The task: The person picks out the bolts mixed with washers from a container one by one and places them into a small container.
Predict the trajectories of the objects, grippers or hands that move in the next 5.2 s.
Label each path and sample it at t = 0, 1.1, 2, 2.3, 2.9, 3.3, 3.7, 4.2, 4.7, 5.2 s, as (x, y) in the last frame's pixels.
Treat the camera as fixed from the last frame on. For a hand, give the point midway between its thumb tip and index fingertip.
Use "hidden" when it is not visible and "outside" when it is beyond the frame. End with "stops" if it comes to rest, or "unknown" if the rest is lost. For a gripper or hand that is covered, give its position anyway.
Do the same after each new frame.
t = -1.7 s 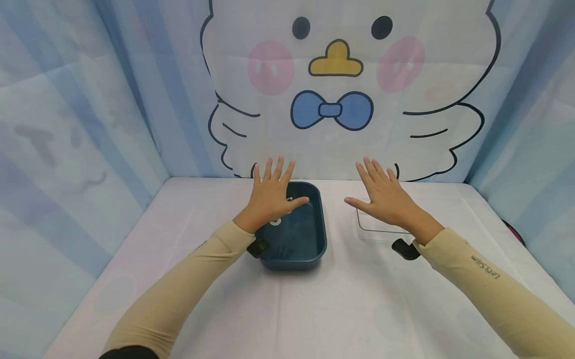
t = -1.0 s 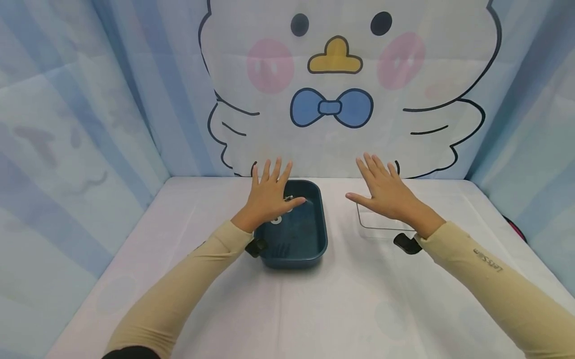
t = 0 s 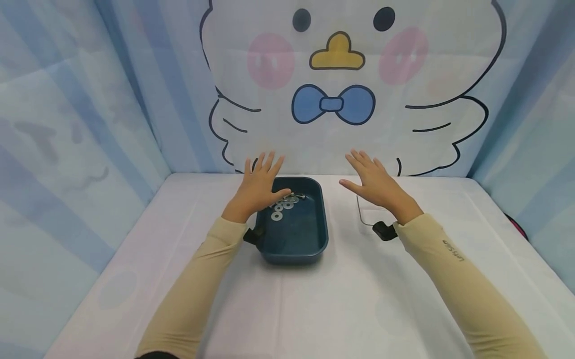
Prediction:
large silver bolt: (300, 196) (300, 196) (300, 196) (300, 196) hidden hidden hidden (289, 200) (291, 200) (285, 203)
left hand: (290, 173) (257, 197) (263, 210) stops
right hand: (345, 170) (306, 168) (293, 176) (297, 181) (297, 195) (292, 197) (289, 200) (295, 200) (296, 200) (290, 203)

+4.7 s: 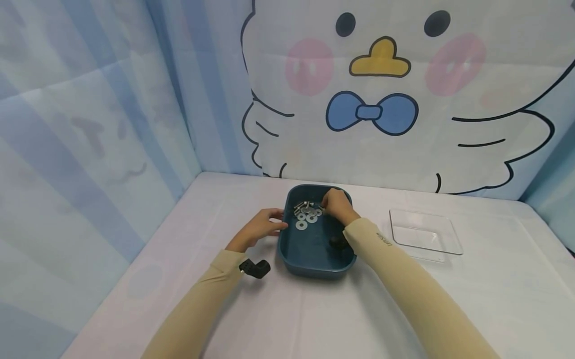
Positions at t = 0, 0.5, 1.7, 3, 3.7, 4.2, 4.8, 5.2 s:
large silver bolt: (319, 208) (313, 211) (308, 199) (352, 211) (398, 208) (412, 214) (412, 226) (411, 230)
right hand: (324, 209) (317, 212) (311, 199) (354, 212) (400, 208) (414, 214) (413, 224) (411, 227)

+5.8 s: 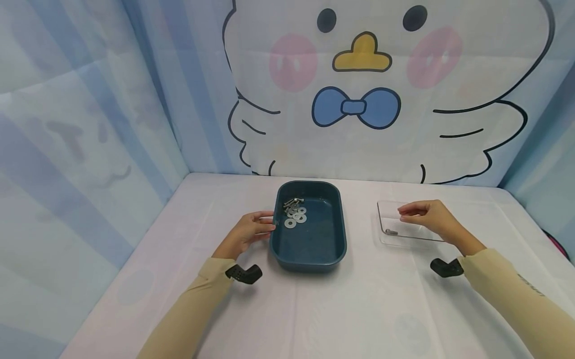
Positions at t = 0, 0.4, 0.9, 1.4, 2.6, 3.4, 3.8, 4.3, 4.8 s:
right hand: (399, 214) (396, 211) (374, 197) (343, 183) (302, 183) (290, 200) (288, 204) (287, 215) (288, 210)

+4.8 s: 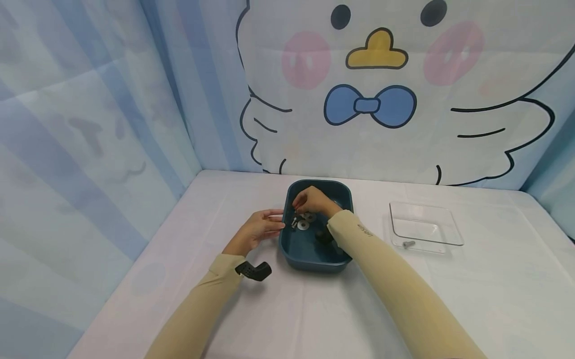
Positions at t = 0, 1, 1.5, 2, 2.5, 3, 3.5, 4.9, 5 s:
small silver bolt: hidden hidden hidden hidden (300, 213) (294, 205) (294, 203) (301, 192) (303, 192)
right hand: (298, 209) (308, 196) (303, 207) (301, 211) (302, 212) (296, 206) (296, 203) (304, 193) (306, 193)

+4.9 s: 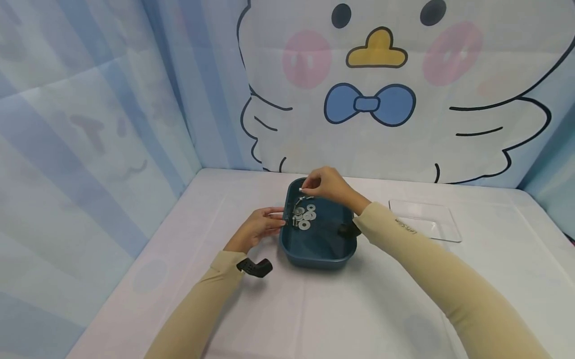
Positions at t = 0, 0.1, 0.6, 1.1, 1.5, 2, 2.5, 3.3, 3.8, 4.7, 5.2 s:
small silver bolt: (302, 189) (304, 190) (327, 187) (367, 189) (398, 194) (423, 208) (431, 220) (432, 223) (424, 239) stops
right hand: (304, 191) (306, 191) (330, 189) (370, 191) (401, 197) (425, 210) (433, 221) (433, 225) (433, 221) (431, 203) (396, 181)

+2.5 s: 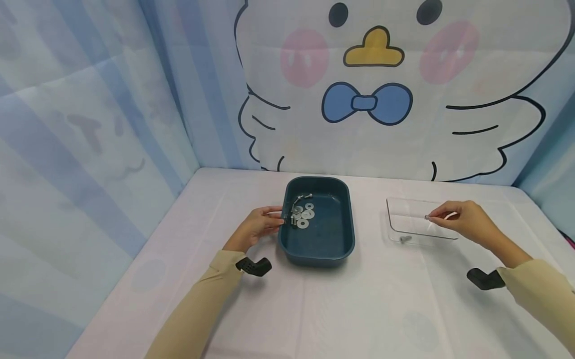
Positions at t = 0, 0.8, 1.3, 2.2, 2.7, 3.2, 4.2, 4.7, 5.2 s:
small silver bolt: (428, 217) (429, 220) (421, 237) stops
right hand: (430, 219) (430, 222) (430, 219) (428, 201) (393, 179) (349, 176) (310, 189) (310, 193) (310, 197)

